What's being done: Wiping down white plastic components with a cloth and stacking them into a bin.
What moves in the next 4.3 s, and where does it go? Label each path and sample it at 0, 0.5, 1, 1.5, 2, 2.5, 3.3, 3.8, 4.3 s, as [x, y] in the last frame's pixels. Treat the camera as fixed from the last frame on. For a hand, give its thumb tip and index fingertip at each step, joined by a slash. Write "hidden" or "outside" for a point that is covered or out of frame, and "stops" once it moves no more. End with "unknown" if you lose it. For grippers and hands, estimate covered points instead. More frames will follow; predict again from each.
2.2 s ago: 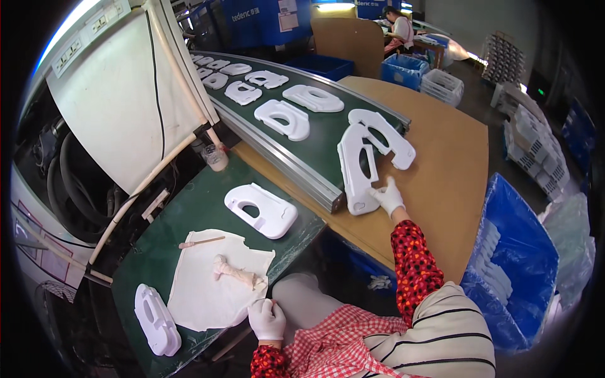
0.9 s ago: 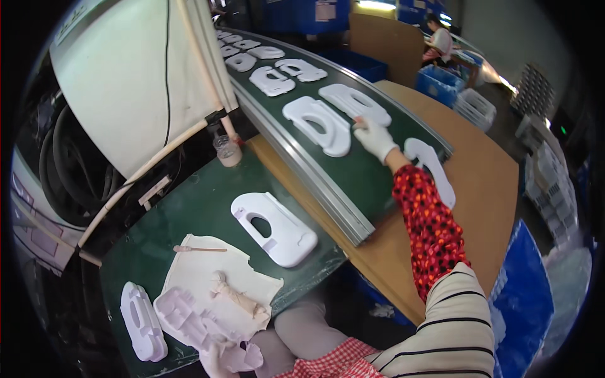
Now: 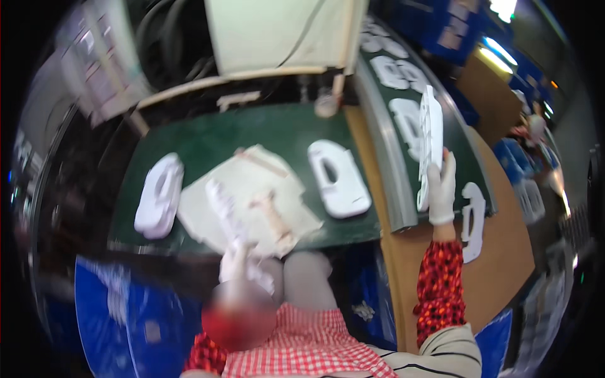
white plastic shell half with handle slot: [234, 232] [246, 252] [240, 254] [243, 262] [244, 263] [285, 307] [269, 307] [264, 316] [263, 312]
white plastic shell half with handle slot: [430, 146] [248, 267] [232, 267] [233, 277] [237, 278] [277, 324] [275, 317] [274, 326] [276, 322]
left hand: [244, 246]/[253, 243] [252, 275]/[243, 245] [244, 277]/[238, 248] [234, 279]/[246, 249] [260, 298]/[255, 272] [277, 321]/[266, 302] [265, 289]/[277, 290] [269, 304]/[275, 291] [262, 300]/[271, 294]
right hand: [430, 166]/[441, 151] [267, 315]/[289, 265] [259, 313]/[276, 269] [260, 319]/[275, 276] [266, 316]/[272, 282] [319, 257]/[327, 264] [310, 230]/[271, 243] [266, 261]/[268, 267] [268, 251]/[269, 260]

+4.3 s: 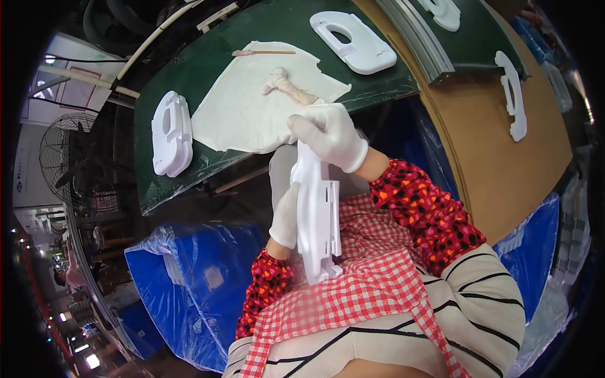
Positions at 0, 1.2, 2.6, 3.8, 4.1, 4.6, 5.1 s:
white plastic shell half with handle slot: [310, 203] [265, 133] [240, 118] [238, 121] [249, 142] [275, 182] [253, 167]
white plastic shell half with handle slot: [325, 205] [278, 129] [247, 118] [245, 121] [258, 140] [282, 186] [252, 159]
cloth-wrapped mallet: [291, 90] [291, 90] [286, 96] [266, 107] [280, 93] [249, 123] [249, 123]
left hand: [306, 193]/[314, 183] [254, 149]/[276, 130] [219, 111]/[228, 119] [221, 114]/[218, 121] [230, 138]/[247, 136] [268, 173]/[284, 166] [222, 180]/[247, 151]
right hand: [292, 123]/[298, 137] [269, 214]/[277, 198] [292, 94]/[297, 87] [272, 109]/[281, 123] [294, 100]/[290, 91] [311, 129]/[301, 101] [313, 178]/[319, 148]

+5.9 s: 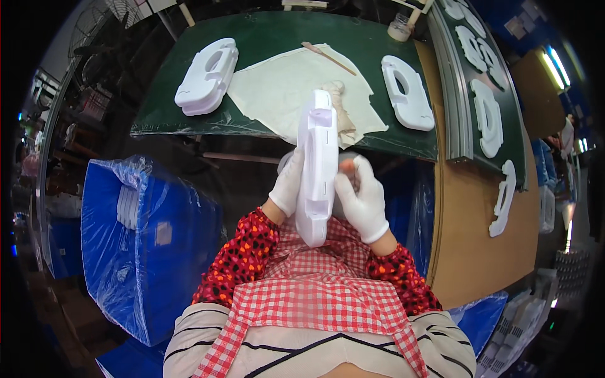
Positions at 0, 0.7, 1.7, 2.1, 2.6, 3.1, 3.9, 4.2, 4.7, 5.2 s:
white plastic shell half with handle slot: [313, 168] [325, 177] [315, 174] [311, 176] [314, 181] [320, 178] [291, 158] [289, 161] [300, 168] [304, 164]
white plastic shell half with handle slot: [325, 168] [337, 180] [324, 178] [319, 179] [326, 183] [328, 182] [300, 159] [298, 162] [313, 171] [317, 166]
cloth-wrapped mallet: [341, 112] [341, 112] [341, 112] [341, 112] [341, 112] [341, 112] [335, 102] [343, 97] [382, 101] [422, 125]
left hand: [297, 149]/[321, 150] [310, 158]/[323, 159] [303, 156]/[323, 162] [306, 163]/[322, 170] [303, 162]/[320, 160] [314, 184]/[301, 150] [270, 157]/[298, 175] [268, 158]/[297, 180] [287, 161]/[309, 160] [290, 159]/[311, 156]
right hand: [338, 177]/[342, 169] [354, 154]/[343, 136] [351, 139]/[353, 119] [347, 125]/[346, 113] [351, 138]/[349, 123] [337, 153]/[358, 124] [330, 101]/[342, 96] [345, 83]/[341, 86] [393, 105]/[378, 101] [434, 130]/[414, 120]

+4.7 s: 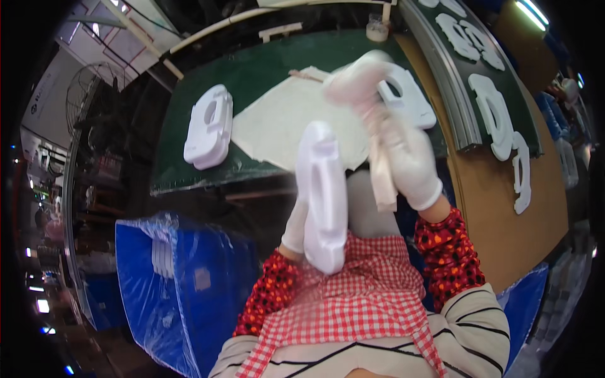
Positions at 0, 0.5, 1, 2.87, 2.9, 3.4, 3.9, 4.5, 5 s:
white plastic shell half with handle slot: [318, 197] [320, 192] [321, 193] [327, 171] [327, 171] [362, 170] [372, 170] [340, 156] [324, 164]
white plastic shell half with handle slot: [330, 197] [333, 191] [334, 192] [333, 178] [333, 178] [368, 178] [378, 178] [347, 164] [331, 171]
cloth-wrapped mallet: [371, 123] [416, 134] [368, 176] [405, 148] [405, 148] [428, 161] [434, 163] [484, 169] [402, 166]
left hand: [303, 194]/[325, 187] [306, 191]/[326, 183] [306, 191]/[324, 179] [321, 207]/[301, 185] [321, 207]/[301, 186] [342, 206]/[335, 184] [355, 204]/[345, 180] [323, 194]/[314, 171] [300, 206]/[304, 180]
right hand: [383, 122]/[370, 120] [430, 135]/[409, 128] [380, 174]/[370, 169] [396, 159]/[390, 137] [395, 160]/[391, 137] [403, 163]/[421, 137] [418, 166]/[432, 145] [488, 170]/[468, 158] [413, 164]/[408, 152]

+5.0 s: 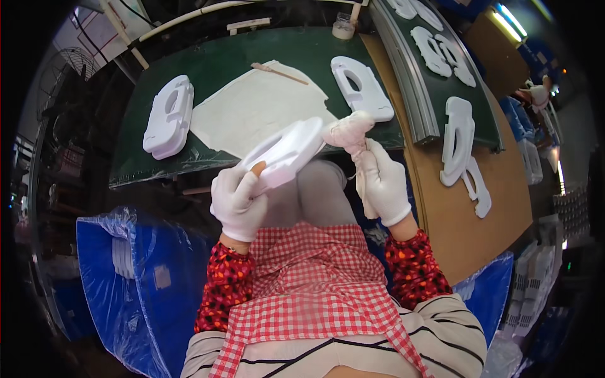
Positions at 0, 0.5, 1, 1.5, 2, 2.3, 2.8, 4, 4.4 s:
white plastic shell half with handle slot: [281, 153] [282, 161] [292, 175] [246, 172] [264, 174] [262, 174] [266, 171] [268, 179] [283, 176]
white plastic shell half with handle slot: [287, 161] [290, 167] [297, 184] [256, 167] [271, 170] [269, 170] [274, 165] [276, 173] [292, 170]
cloth-wrapped mallet: [358, 156] [318, 114] stops
left hand: [255, 196]/[260, 169] [270, 202]/[252, 178] [277, 208]/[259, 180] [234, 179]/[256, 166] [257, 172]/[283, 178] [260, 176]/[277, 172] [253, 178]/[289, 172] [253, 175]/[278, 172] [259, 176]/[276, 169]
right hand: [370, 152]/[365, 143] [320, 115]/[323, 113] [325, 155]/[314, 137] [263, 227]/[277, 163] [275, 227]/[289, 184] [283, 220]/[294, 183] [285, 209]/[295, 178] [296, 227]/[303, 210] [308, 218]/[313, 209]

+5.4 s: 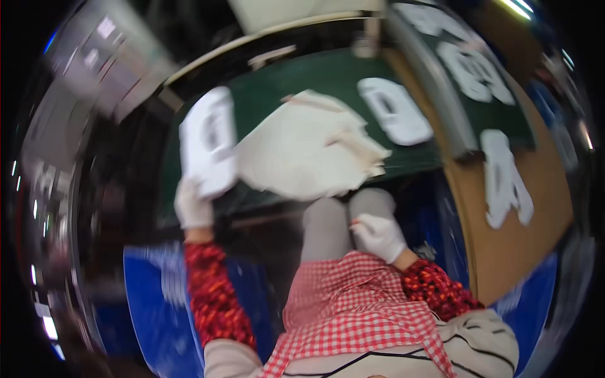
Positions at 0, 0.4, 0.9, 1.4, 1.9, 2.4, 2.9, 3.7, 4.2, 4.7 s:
white plastic shell half with handle slot: [209, 142] [186, 158] stops
white plastic shell half with handle slot: [213, 146] [192, 161] stops
white plastic shell half with handle slot: [498, 178] [498, 178] [490, 174] [462, 130] [339, 158] [332, 176] [324, 237] [325, 228] [332, 225] [332, 225]
white plastic shell half with handle slot: [488, 76] [488, 76] [488, 76] [488, 76] [496, 83] [495, 67] [343, 218] [347, 217] [353, 213] [351, 213]
left hand: [192, 183]/[195, 177] [163, 181]/[165, 182] [299, 168]/[302, 159] [429, 173]/[426, 154] [294, 163]/[323, 157] [311, 170]/[334, 164] [308, 214]/[328, 200] [344, 231]/[334, 217] [344, 227]/[338, 214] [338, 227]/[333, 210]
right hand: [354, 226]/[353, 223] [351, 229]/[352, 228] [487, 185]/[499, 181] [447, 174]/[459, 162] [460, 66]/[459, 59] [495, 84]/[493, 75] [359, 212]/[349, 207] [357, 286]/[358, 226] [362, 284]/[362, 225] [362, 287]/[360, 229]

